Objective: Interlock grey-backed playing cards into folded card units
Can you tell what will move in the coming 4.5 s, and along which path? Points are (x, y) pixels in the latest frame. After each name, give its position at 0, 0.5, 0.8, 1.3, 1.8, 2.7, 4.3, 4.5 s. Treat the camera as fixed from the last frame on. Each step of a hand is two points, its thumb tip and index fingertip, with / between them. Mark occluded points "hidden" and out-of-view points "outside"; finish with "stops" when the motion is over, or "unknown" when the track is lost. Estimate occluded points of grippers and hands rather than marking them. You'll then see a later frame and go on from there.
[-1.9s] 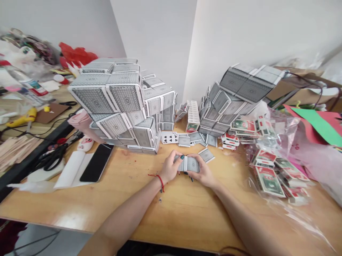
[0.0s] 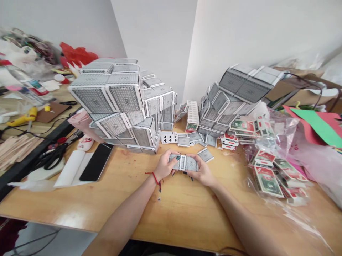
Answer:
interlocked grey-backed card unit: (183, 163) (184, 163) (184, 163) (184, 163) (179, 157) (182, 171) (174, 163) (174, 163)
grey-backed playing card: (169, 137) (169, 137) (169, 137) (169, 137) (169, 137) (170, 137) (189, 159) (189, 159)
left hand: (179, 159)/(178, 155) (179, 160)/(179, 157) (179, 160)/(179, 157) (181, 162)/(181, 158) (176, 159)/(172, 155) (179, 169)/(178, 166) (174, 157)/(171, 146) (173, 157)/(169, 145)
right hand: (186, 173)/(187, 157) (187, 172)/(188, 158) (186, 172)/(187, 157) (185, 172)/(186, 158) (190, 152)/(187, 149) (176, 144)/(175, 144) (193, 158)/(195, 162) (192, 159)/(193, 159)

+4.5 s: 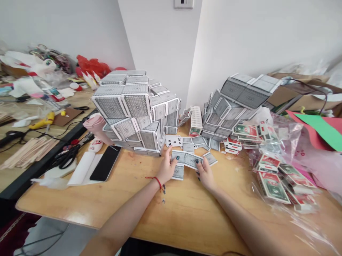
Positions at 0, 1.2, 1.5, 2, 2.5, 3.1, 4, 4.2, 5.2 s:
interlocked grey-backed card unit: (178, 166) (183, 172) (183, 172) (182, 168) (181, 166) (180, 164) (179, 164) (178, 163) (177, 166)
grey-backed playing card: (193, 161) (187, 162) (187, 162) (185, 160) (184, 158) (183, 156) (181, 155) (180, 155) (180, 158)
folded grey-backed card: (210, 159) (210, 159) (210, 159) (208, 158) (202, 160) (199, 159) (196, 157) stops
left hand: (177, 159)/(174, 148) (183, 163)/(181, 153) (184, 165)/(183, 153) (180, 163)/(179, 150) (179, 161)/(177, 149) (178, 159)/(175, 148) (177, 158)/(176, 147) (176, 158)/(175, 145) (176, 160)/(176, 151)
right hand: (195, 161)/(197, 162) (191, 162)/(194, 166) (192, 163)/(192, 166) (206, 160)/(213, 153) (203, 161)/(204, 152) (200, 164)/(201, 153) (195, 161)/(199, 150) (193, 160)/(196, 148) (193, 162)/(193, 155)

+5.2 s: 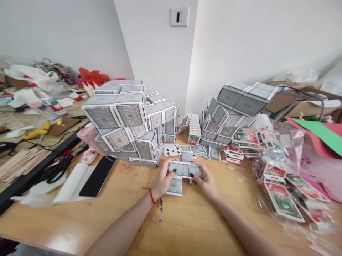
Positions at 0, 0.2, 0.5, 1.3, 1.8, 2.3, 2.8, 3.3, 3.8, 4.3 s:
interlocked grey-backed card unit: (176, 178) (176, 182) (177, 184) (176, 185) (178, 186) (178, 186) (177, 187) (178, 187) (178, 186) (176, 182)
folded grey-backed card: (196, 171) (196, 173) (196, 174) (194, 176) (192, 177) (195, 177) (193, 178) (192, 178) (192, 177) (190, 174)
left hand: (174, 172)/(175, 161) (176, 173)/(175, 165) (178, 174)/(177, 164) (177, 172)/(178, 168) (180, 176)/(180, 171) (179, 173)/(179, 169) (179, 173)/(180, 171) (179, 173)/(180, 171) (182, 177)/(180, 171) (181, 174)/(177, 166)
right hand: (193, 174)/(193, 165) (192, 176)/(192, 167) (193, 177)/(192, 168) (192, 179)/(192, 169) (190, 181)/(188, 172) (193, 178)/(192, 172) (191, 179)/(190, 172) (191, 180)/(189, 173) (189, 180)/(188, 172) (202, 168)/(196, 162)

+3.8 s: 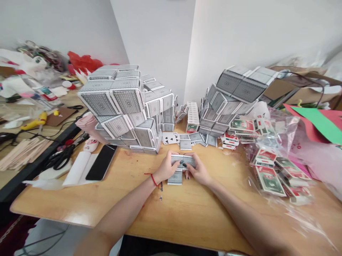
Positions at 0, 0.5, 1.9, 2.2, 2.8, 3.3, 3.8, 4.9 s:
interlocked grey-backed card unit: (176, 169) (174, 166) (174, 165) (174, 165) (171, 164) (169, 163) stops
folded grey-backed card: (189, 161) (187, 159) (188, 160) (188, 159) (184, 157) stops
grey-backed playing card: (170, 138) (170, 138) (171, 140) (193, 135) (202, 155) (197, 159) stops
left hand: (180, 162)/(178, 157) (178, 159)/(174, 153) (178, 159)/(176, 150) (178, 159)/(175, 149) (175, 157)/(173, 148) (173, 155)/(170, 147) stops
right hand: (186, 164)/(185, 157) (198, 153)/(193, 148) (175, 146)/(173, 144) (196, 137)/(195, 138) (205, 153)/(207, 154) (198, 157)/(199, 155) stops

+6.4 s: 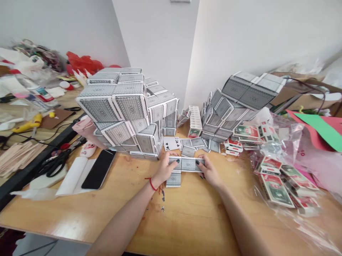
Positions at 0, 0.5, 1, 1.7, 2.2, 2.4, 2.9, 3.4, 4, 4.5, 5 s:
interlocked grey-backed card unit: (174, 171) (174, 172) (173, 171) (173, 171) (174, 171) (174, 171) (173, 171) (179, 161) (180, 157) (176, 157) (175, 157)
grey-backed playing card: (197, 165) (197, 165) (196, 165) (196, 166) (195, 166) (195, 166) (194, 166) (197, 159) (202, 159) (198, 164) (197, 164)
left hand: (177, 162)/(176, 156) (181, 164)/(176, 154) (175, 163)/(175, 156) (176, 164)/(175, 155) (180, 163)/(176, 155) (180, 164)/(176, 155) (180, 165)/(176, 155) (179, 167)/(180, 161) (174, 167)/(171, 148) (182, 167)/(182, 160) (182, 166)/(182, 157)
right hand: (197, 162)/(199, 163) (198, 161)/(199, 162) (197, 161)/(197, 163) (196, 162)/(198, 165) (197, 160)/(196, 164) (194, 163)/(195, 164) (191, 165)/(194, 164) (204, 160)/(203, 158) (200, 163)/(201, 161) (197, 163)/(197, 166) (197, 163)/(198, 169)

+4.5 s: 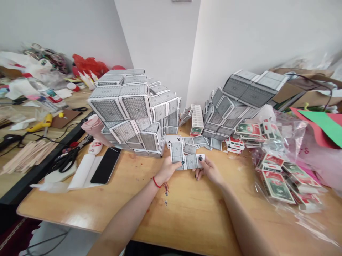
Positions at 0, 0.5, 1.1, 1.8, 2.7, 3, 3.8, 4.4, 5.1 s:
interlocked grey-backed card unit: (178, 154) (177, 154) (177, 154) (178, 158) (180, 170) (179, 171) (176, 168) stops
left hand: (184, 163)/(184, 157) (184, 163)/(184, 154) (186, 162)/(183, 153) (185, 163)/(185, 160) (182, 164)/(180, 153) (182, 164)/(179, 154) (179, 162)/(176, 153) (179, 162)/(177, 152) (181, 162)/(179, 155)
right hand: (199, 160)/(199, 163) (198, 160)/(199, 166) (198, 160)/(199, 164) (208, 156)/(198, 160) (199, 159)/(198, 161) (198, 160)/(198, 164) (202, 159)/(206, 161) (202, 160)/(203, 163) (200, 162)/(200, 165)

